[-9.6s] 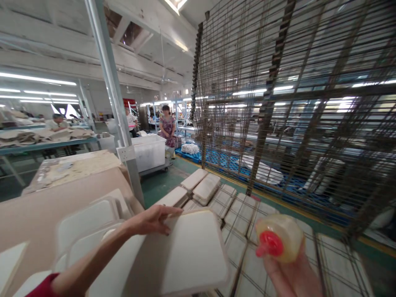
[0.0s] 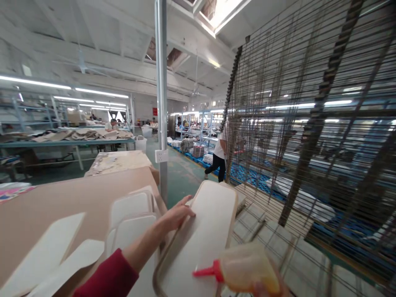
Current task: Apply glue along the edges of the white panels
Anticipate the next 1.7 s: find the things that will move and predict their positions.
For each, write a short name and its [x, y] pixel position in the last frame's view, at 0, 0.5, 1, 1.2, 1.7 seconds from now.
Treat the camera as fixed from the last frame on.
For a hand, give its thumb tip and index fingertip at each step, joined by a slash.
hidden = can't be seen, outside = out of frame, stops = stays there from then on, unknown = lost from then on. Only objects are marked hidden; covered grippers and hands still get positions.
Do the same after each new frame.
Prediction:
white rounded rectangular panel: [199, 241] [200, 236] [195, 241] [193, 234] [195, 237]
glue squeeze bottle with red nozzle: [246, 267] [246, 255] [276, 278] [300, 264] [281, 269]
left hand: [193, 217]/[193, 197] [195, 217]/[203, 204] [189, 210]/[193, 199] stops
right hand: [258, 270]/[265, 254] [259, 253]/[263, 238] [287, 277]/[283, 263] [314, 273]/[294, 255] [292, 275]/[291, 265]

